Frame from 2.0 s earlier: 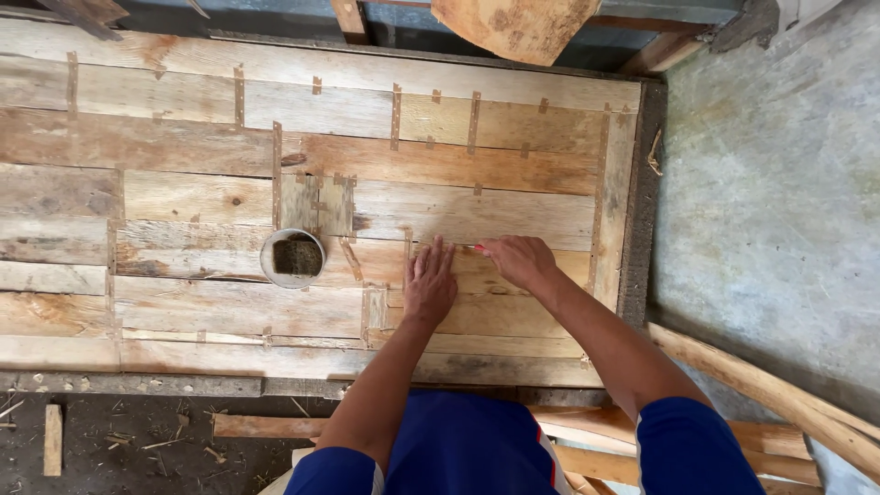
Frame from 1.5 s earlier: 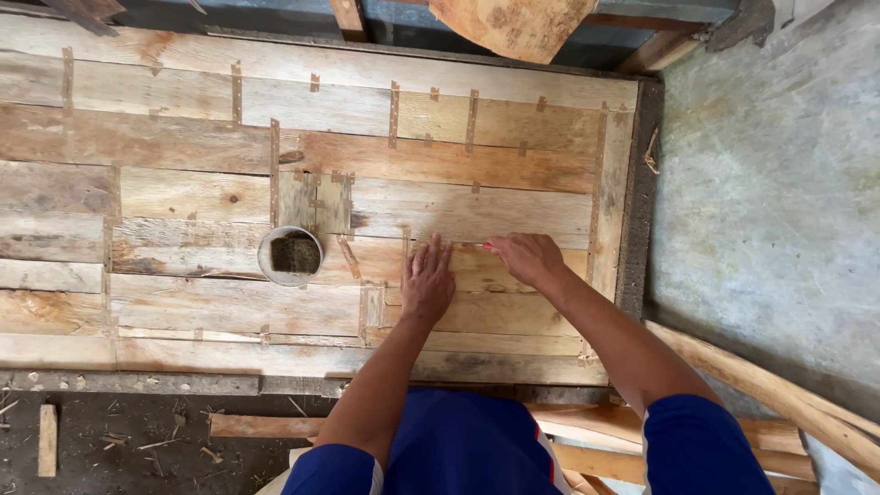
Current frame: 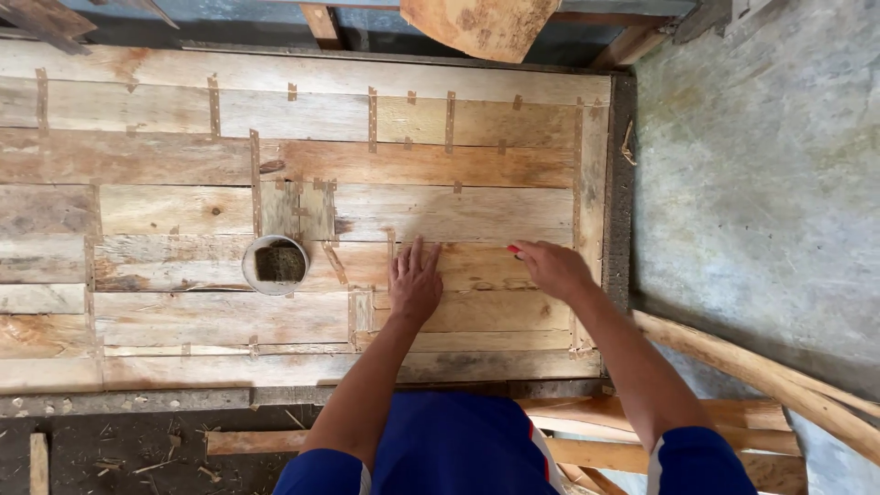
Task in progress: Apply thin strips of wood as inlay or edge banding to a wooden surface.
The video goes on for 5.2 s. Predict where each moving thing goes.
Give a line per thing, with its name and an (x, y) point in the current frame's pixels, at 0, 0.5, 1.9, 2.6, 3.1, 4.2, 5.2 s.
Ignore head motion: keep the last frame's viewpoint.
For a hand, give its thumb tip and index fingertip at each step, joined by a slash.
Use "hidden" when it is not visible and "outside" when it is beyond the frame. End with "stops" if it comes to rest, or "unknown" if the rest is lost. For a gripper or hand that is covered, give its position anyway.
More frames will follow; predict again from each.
red utility knife: (514, 250) (481, 249) (492, 251) (491, 250) (503, 250) (564, 255) (516, 251)
left hand: (438, 274)/(436, 242) (437, 276)/(436, 243) (448, 284)/(464, 246) (447, 284)/(465, 248) (445, 283)/(464, 248) (444, 282)/(463, 246) (483, 280)/(469, 240)
right hand: (522, 254)/(517, 246) (486, 257)/(484, 242) (495, 256)/(494, 245) (495, 254)/(494, 248) (510, 255)/(510, 252) (572, 261)/(570, 254) (522, 253)/(516, 246)

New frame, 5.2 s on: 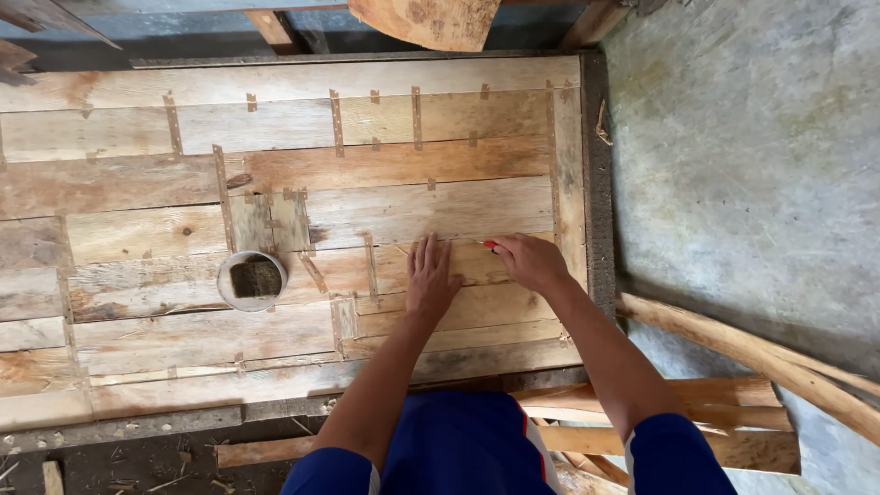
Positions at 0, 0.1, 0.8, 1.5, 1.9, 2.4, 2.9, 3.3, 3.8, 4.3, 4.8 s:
red utility knife: (491, 245) (483, 244) (470, 243) (476, 240) (481, 240) (490, 240) (497, 238) (501, 239) (515, 237) (520, 234) (498, 242)
left hand: (464, 277)/(446, 238) (464, 279)/(445, 240) (465, 278)/(439, 238) (463, 279)/(439, 239) (463, 279)/(438, 240) (462, 279)/(439, 240) (462, 279)/(438, 240) (463, 278)/(438, 240) (463, 277)/(437, 238) (456, 280)/(458, 240) (447, 275)/(447, 261)
right hand: (496, 247)/(491, 240) (490, 244)/(487, 243) (476, 243)/(474, 240) (481, 240)/(487, 244) (485, 240)/(492, 244) (495, 239)/(498, 247) (504, 237)/(503, 241) (505, 238)/(507, 244) (521, 237)/(523, 245) (511, 243)/(523, 240) (499, 251)/(499, 237)

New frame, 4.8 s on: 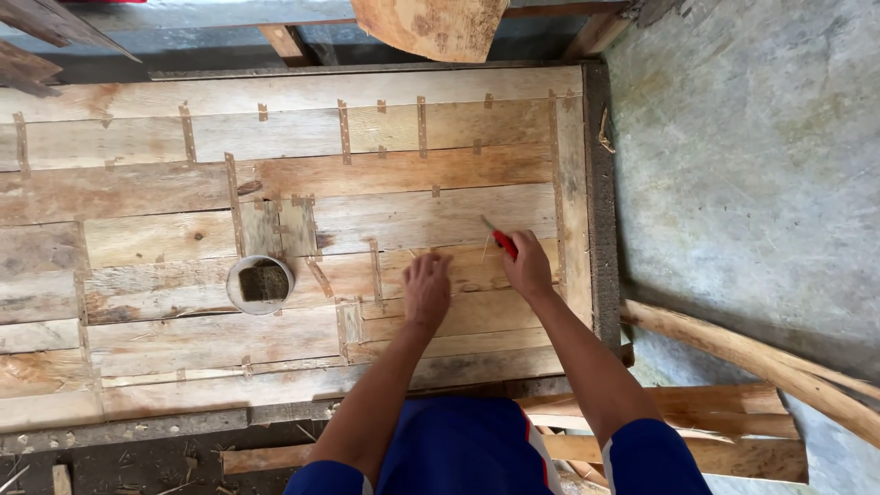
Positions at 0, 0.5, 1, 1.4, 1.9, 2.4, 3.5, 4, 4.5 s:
red utility knife: (503, 242) (510, 247) (497, 241) (504, 245) (509, 247) (497, 251) (401, 284) (372, 290) (357, 292)
left hand: (452, 275)/(453, 261) (422, 275)/(426, 267) (435, 276)/(433, 274) (470, 281)/(464, 247) (480, 279)/(466, 238) (469, 279)/(457, 238) (389, 305)/(390, 297) (332, 305)/(321, 293) (335, 294)/(316, 285)
right hand: (504, 251)/(504, 237) (506, 251)/(510, 243) (491, 246)/(502, 242) (500, 251)/(504, 233) (506, 254)/(507, 234) (498, 261)/(502, 231) (399, 296)/(404, 275) (366, 301)/(383, 272) (335, 307)/(341, 302)

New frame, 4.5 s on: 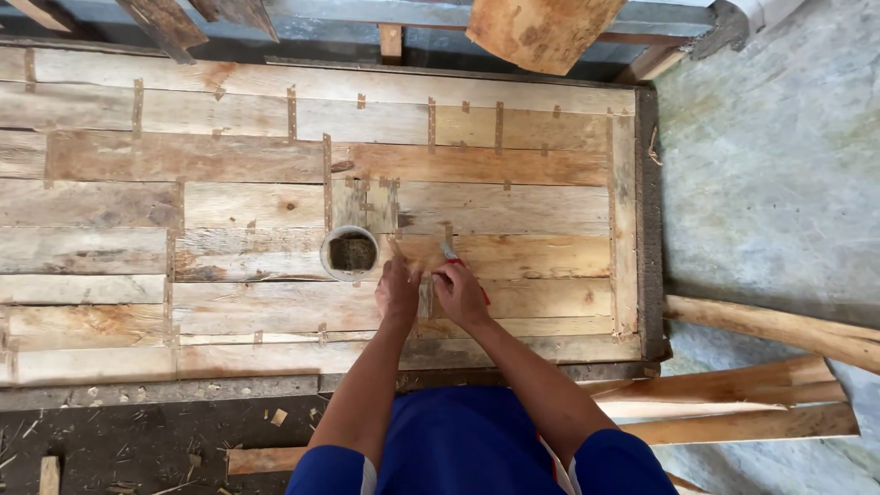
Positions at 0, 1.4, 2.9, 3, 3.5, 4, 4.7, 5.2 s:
red utility knife: (455, 263) (478, 272) stops
strip of brown paper tape: (396, 252) (506, 281) (532, 254) stops
left hand: (421, 270)/(402, 261) (502, 293)/(498, 279) (533, 262)/(534, 275) (533, 262)/(534, 273) (532, 262)/(533, 272) (533, 261)/(533, 271) (534, 259)/(533, 273) (545, 259)/(538, 264)
right hand: (433, 276)/(435, 273) (519, 261)/(517, 260) (540, 232)/(545, 232) (539, 232)/(545, 232) (538, 232)/(546, 230) (536, 232)/(551, 233) (531, 243)/(551, 235) (529, 242)/(550, 235)

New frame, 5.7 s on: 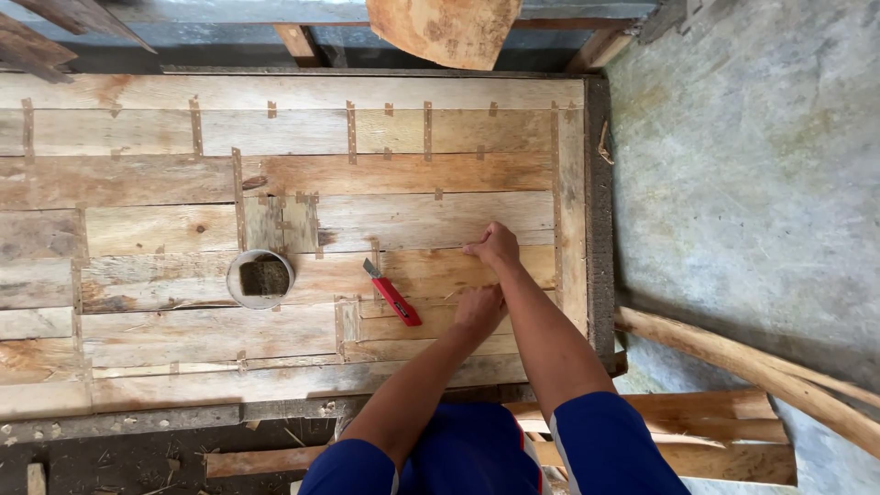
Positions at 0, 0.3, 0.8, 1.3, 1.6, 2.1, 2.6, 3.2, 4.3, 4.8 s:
red utility knife: (393, 296) (393, 296) (378, 301) (340, 275) stops
strip of brown paper tape: (487, 281) (466, 281) (430, 281) (391, 282) (401, 293) (443, 299) (470, 301) (431, 289) (467, 307) (466, 311)
left hand: (497, 303)/(491, 299) (472, 298)/(468, 296) (424, 299)/(419, 296) (382, 294)/(379, 294) (395, 305)/(393, 302) (434, 307)/(432, 307) (465, 313)/(466, 323) (441, 304)/(441, 307) (463, 315)/(466, 326) (469, 310)/(466, 331)
right hand: (463, 251)/(485, 242) (466, 245)/(484, 243) (463, 248)/(484, 245) (449, 315)/(450, 295) (448, 304)/(451, 299) (537, 274)/(536, 263) (484, 291)/(487, 287) (499, 283)/(499, 283) (474, 295)/(484, 294) (465, 296)/(485, 297)

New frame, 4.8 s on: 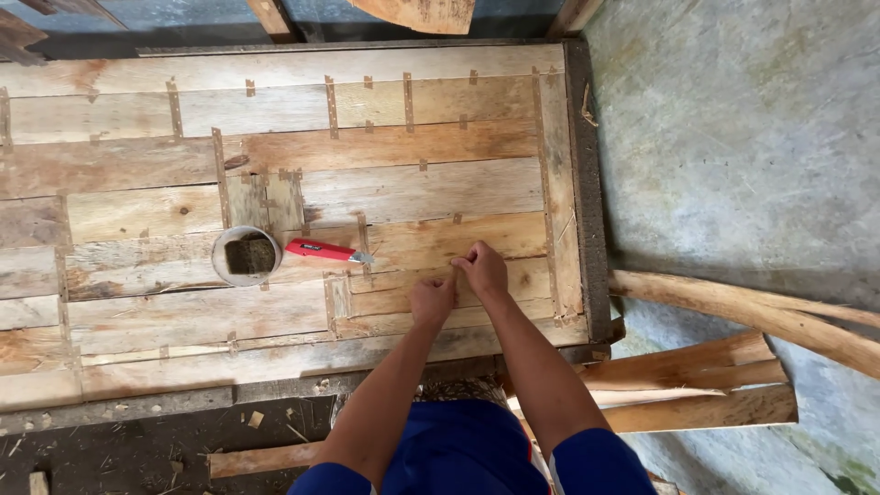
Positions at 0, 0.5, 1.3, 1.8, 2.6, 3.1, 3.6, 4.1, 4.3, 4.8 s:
strip of brown paper tape: (452, 275) (452, 276) (459, 275) (441, 277) (410, 280) (383, 269) (318, 281) (242, 258) (235, 257) (242, 249)
left hand: (455, 273)/(453, 295) (450, 279)/(450, 298) (462, 285)/(454, 289) (463, 291)/(458, 289) (411, 283)/(409, 281) (378, 273)/(380, 269) (311, 290)/(316, 285) (228, 275)/(229, 275) (228, 259)/(230, 262) (231, 261)/(232, 267)
right hand: (451, 260)/(470, 260) (453, 264)/(471, 261) (450, 270)/(471, 263) (449, 272)/(470, 265) (450, 264)/(469, 264) (445, 254)/(452, 256) (321, 281)/(325, 279) (233, 266)/(242, 257) (234, 265)/(243, 247) (235, 253)/(259, 245)

